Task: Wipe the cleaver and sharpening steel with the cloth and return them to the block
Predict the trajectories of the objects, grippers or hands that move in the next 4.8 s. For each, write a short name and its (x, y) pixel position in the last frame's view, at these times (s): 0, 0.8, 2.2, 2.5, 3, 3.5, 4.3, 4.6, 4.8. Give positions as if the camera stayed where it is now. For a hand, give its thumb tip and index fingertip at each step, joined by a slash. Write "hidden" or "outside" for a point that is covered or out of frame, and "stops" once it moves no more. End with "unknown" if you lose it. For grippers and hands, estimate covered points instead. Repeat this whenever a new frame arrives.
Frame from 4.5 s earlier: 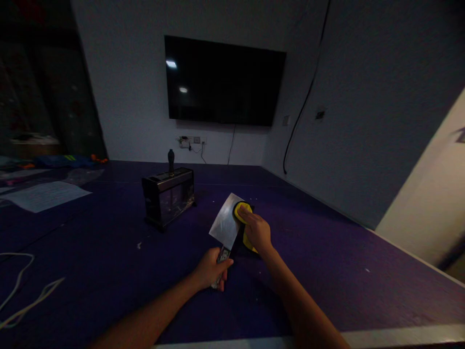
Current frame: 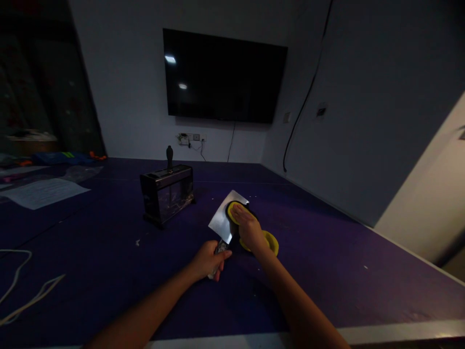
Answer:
steel cleaver: (225, 227) (225, 212) (216, 213) (207, 209) (227, 224) (221, 221) (226, 228) (232, 234) (226, 229)
yellow and gray cloth: (251, 233) (244, 240) (246, 227) (245, 233) (246, 225) (247, 227) (246, 231) (256, 227) (252, 230)
left hand: (232, 251)/(224, 257) (210, 231)/(208, 230) (217, 231)/(210, 242) (209, 227)/(204, 240) (221, 245)/(214, 251) (218, 242)/(212, 250) (221, 247)/(215, 253) (224, 255)/(219, 257) (219, 249)/(216, 253)
right hand: (243, 225)/(228, 211) (249, 210)/(234, 214) (235, 227)/(220, 216) (226, 236)/(208, 225) (248, 221)/(237, 202) (240, 225)/(226, 210) (239, 228)/(223, 212) (253, 221)/(240, 203) (243, 227)/(228, 210)

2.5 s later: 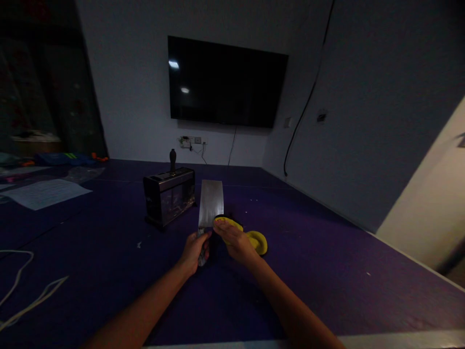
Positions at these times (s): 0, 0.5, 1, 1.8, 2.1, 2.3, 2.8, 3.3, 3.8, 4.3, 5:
steel cleaver: (209, 212) (230, 228) (223, 225) (228, 232) (234, 238) (228, 233) (227, 214) (233, 240) (236, 236) (240, 233) (187, 146)
yellow and gray cloth: (247, 238) (248, 229) (249, 231) (248, 236) (258, 231) (254, 234) (248, 244) (256, 233) (260, 238) (264, 239) (252, 243)
left hand: (212, 231)/(206, 243) (223, 249)/(216, 255) (220, 246)/(214, 254) (223, 251)/(217, 257) (225, 259)/(221, 261) (221, 253)/(218, 257) (216, 245)/(212, 252) (220, 259)/(218, 261) (223, 256)/(217, 257) (220, 249)/(227, 245) (183, 117)/(183, 122)
right hand: (228, 240)/(211, 228) (250, 225)/(239, 206) (242, 229)/(228, 214) (241, 232)/(226, 215) (255, 225)/(242, 207) (245, 231)/(230, 213) (224, 244)/(206, 231) (254, 225)/(242, 206) (261, 219)/(254, 203) (262, 215)/(265, 205) (244, 220)/(244, 211)

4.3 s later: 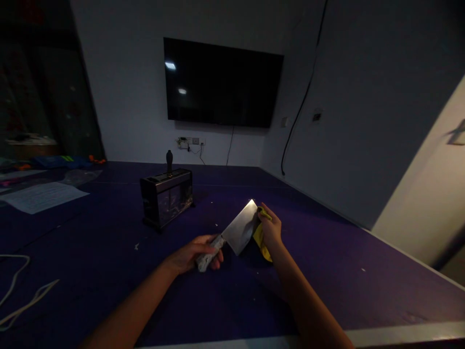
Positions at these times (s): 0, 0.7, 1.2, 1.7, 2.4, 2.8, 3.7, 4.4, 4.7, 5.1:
steel cleaver: (236, 233) (182, 148) (170, 145) (171, 146) (181, 159) (185, 160) stops
yellow and gray cloth: (261, 238) (249, 243) (249, 242) (250, 242) (251, 241) (251, 242) (251, 242) (251, 242) (247, 241) (247, 243)
black-handled sharpening steel: (169, 164) (169, 164) (169, 164) (169, 164) (169, 164) (169, 164) (171, 161) (169, 122) (226, 184) (238, 234)
left hand: (216, 249)/(224, 244) (177, 118)/(178, 123) (170, 121)/(169, 123) (174, 122)/(172, 126) (189, 150)/(185, 151) (188, 167)/(187, 169) (178, 160)/(169, 167) (170, 102)/(158, 101) (232, 193)/(233, 185) (243, 259)/(247, 259)
right hand: (259, 214)/(262, 204) (241, 219)/(241, 211) (241, 219)/(241, 211) (242, 219)/(241, 210) (243, 219)/(243, 211) (243, 219)/(242, 210) (243, 218)/(242, 211) (244, 219)/(242, 211) (244, 215)/(240, 212) (239, 214)/(230, 220)

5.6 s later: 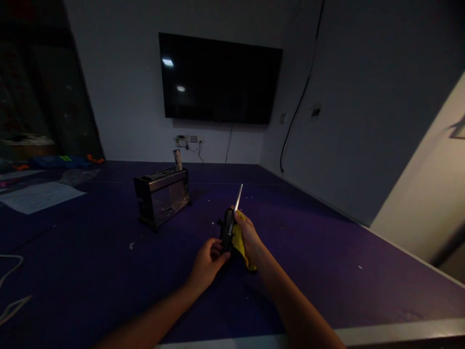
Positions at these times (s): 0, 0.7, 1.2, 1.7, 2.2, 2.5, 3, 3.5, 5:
yellow and gray cloth: (239, 242) (245, 252) (243, 252) (250, 248) (251, 247) (250, 247) (250, 246) (252, 247) (261, 244)
black-handled sharpening steel: (233, 218) (236, 239) (235, 235) (241, 236) (240, 240) (239, 240) (238, 241) (239, 242) (241, 246)
left hand: (228, 254)/(223, 244) (226, 247)/(228, 265) (230, 252)/(228, 260) (233, 250)/(232, 265) (232, 257)/(229, 267) (232, 255)/(228, 268) (230, 256)/(226, 267) (232, 254)/(230, 269) (232, 253)/(230, 274)
right hand: (234, 214)/(232, 211) (241, 210)/(235, 222) (238, 208)/(235, 222) (247, 204)/(243, 218) (249, 203)/(247, 217) (248, 204)/(246, 218) (249, 204)/(247, 218) (254, 204)/(250, 217) (264, 203)/(261, 215)

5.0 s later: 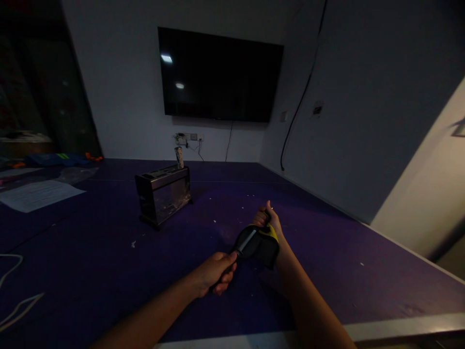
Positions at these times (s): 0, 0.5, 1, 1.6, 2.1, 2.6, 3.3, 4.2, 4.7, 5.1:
yellow and gray cloth: (264, 241) (262, 242) (267, 242) (268, 241) (268, 241) (270, 240) (270, 240) (273, 239) (271, 234) (270, 231)
left hand: (237, 250)/(234, 271) (234, 259)/(227, 265) (236, 251)/(235, 272) (239, 256)/(234, 273) (237, 260)/(232, 272) (238, 254)/(236, 275) (238, 257)/(234, 276) (238, 255)/(236, 277) (239, 260)/(234, 277) (234, 250)/(233, 267)
right hand: (267, 200)/(265, 212) (264, 202)/(266, 216) (273, 200)/(270, 214) (268, 201)/(271, 215) (270, 201)/(274, 215) (271, 202)/(276, 215) (273, 202)/(277, 217) (277, 202)/(280, 216) unknown

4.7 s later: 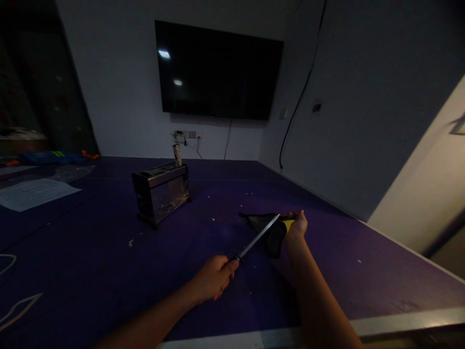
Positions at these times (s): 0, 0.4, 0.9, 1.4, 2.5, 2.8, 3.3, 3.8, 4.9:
yellow and gray cloth: (270, 232) (269, 228) (264, 226) hidden (239, 237) (233, 247) (234, 250) (233, 248) (236, 238)
black-handled sharpening steel: (249, 247) (243, 232) (246, 236) (242, 234) (232, 221) (223, 214) (220, 211) (220, 216) (186, 171)
left hand: (238, 258)/(233, 275) (233, 248)/(232, 265) (235, 251)/(231, 267) (234, 251)/(229, 265) (225, 240)/(223, 254) (219, 234)/(217, 247) (212, 232)/(208, 233) (211, 226)/(219, 241) (180, 202)/(175, 202)

